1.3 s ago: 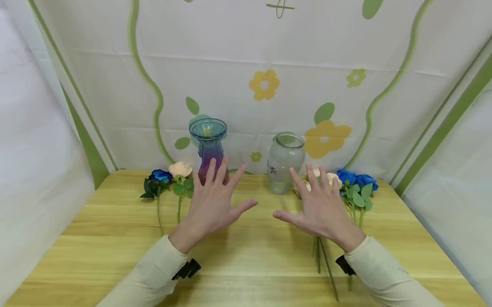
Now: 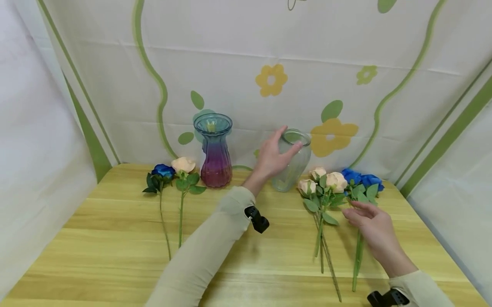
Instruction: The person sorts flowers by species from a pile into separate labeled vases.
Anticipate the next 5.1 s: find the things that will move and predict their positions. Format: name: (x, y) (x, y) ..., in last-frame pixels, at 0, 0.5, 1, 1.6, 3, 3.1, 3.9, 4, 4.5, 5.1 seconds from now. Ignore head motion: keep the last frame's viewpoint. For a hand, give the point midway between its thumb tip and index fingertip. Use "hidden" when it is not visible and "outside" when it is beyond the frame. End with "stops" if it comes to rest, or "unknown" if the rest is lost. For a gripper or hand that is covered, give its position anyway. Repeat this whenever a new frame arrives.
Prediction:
large peach rose with green stem: (325, 207) (325, 207) (322, 208) (323, 201) (338, 173) (338, 172) (341, 165) (339, 163) (343, 167) (354, 165)
peach rose with dark stem: (321, 227) (321, 227) (321, 227) (320, 221) (327, 209) (327, 209) (330, 201) (329, 201) (325, 206) (331, 202)
right hand: (350, 206) (336, 214) (322, 215) (323, 209) (334, 181) (335, 181) (344, 172) (345, 173) (348, 174) (357, 168)

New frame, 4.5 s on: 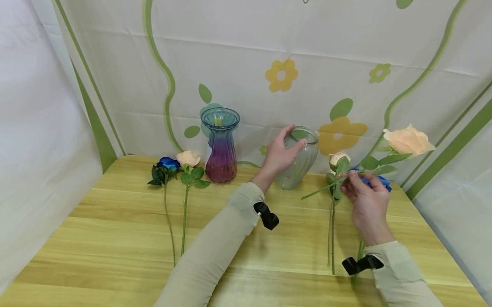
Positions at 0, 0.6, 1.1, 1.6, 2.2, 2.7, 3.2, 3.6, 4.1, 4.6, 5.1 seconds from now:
large peach rose with green stem: (367, 166) (379, 165) (370, 169) (365, 168) (361, 165) (383, 162) (391, 152) (397, 148) (396, 135) (378, 130) (358, 130)
peach rose with dark stem: (334, 206) (339, 202) (333, 203) (324, 197) (329, 218) stops
right hand: (356, 174) (366, 168) (357, 172) (352, 173) (354, 173) (363, 161) (375, 148) (387, 142) (379, 132) (359, 128) (341, 129)

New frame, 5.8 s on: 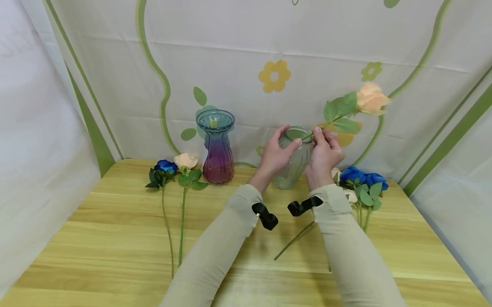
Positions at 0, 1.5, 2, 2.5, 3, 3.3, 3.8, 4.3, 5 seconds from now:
large peach rose with green stem: (332, 122) (318, 121) stops
peach rose with dark stem: (311, 225) (311, 225) (311, 225) (311, 225) (311, 225) (311, 225) (311, 225) (303, 217) (296, 199)
right hand: (320, 127) (331, 145) (348, 173) (344, 201) (328, 220) (326, 224) (314, 220) (311, 217) (323, 199)

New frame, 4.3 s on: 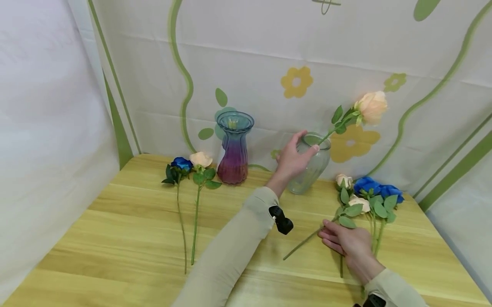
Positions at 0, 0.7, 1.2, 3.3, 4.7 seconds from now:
peach rose with dark stem: (333, 221) (344, 207) (382, 176) (422, 149) (370, 138)
right hand: (325, 223) (339, 206) (373, 176) (414, 144) (356, 135)

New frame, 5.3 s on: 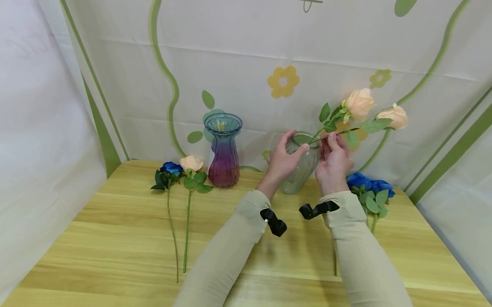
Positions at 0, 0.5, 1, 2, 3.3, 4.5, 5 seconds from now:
peach rose with dark stem: (351, 130) (341, 124) (338, 122) (329, 126) (325, 136) stops
small peach rose with dark stem: (334, 255) (334, 255) (334, 255) (334, 255) (334, 255) (334, 255) (335, 219)
right hand: (335, 131) (325, 132) (323, 131) (318, 133) (356, 196) (337, 219) (337, 221)

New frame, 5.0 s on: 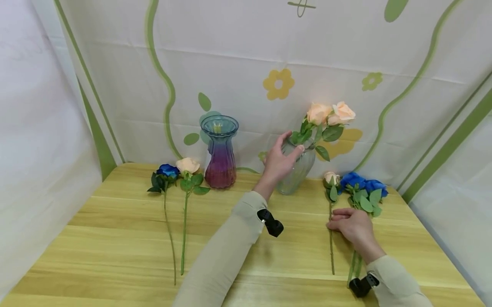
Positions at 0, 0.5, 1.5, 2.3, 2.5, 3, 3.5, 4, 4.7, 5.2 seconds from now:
small peach rose with dark stem: (331, 217) (332, 212) (365, 168) (385, 156) (392, 153) (400, 147) (405, 144) (397, 134) (382, 129) (400, 134)
right hand: (332, 219) (333, 212) (357, 173) (366, 158) (370, 154) (378, 146) (376, 143) (366, 136) (352, 133) (372, 134)

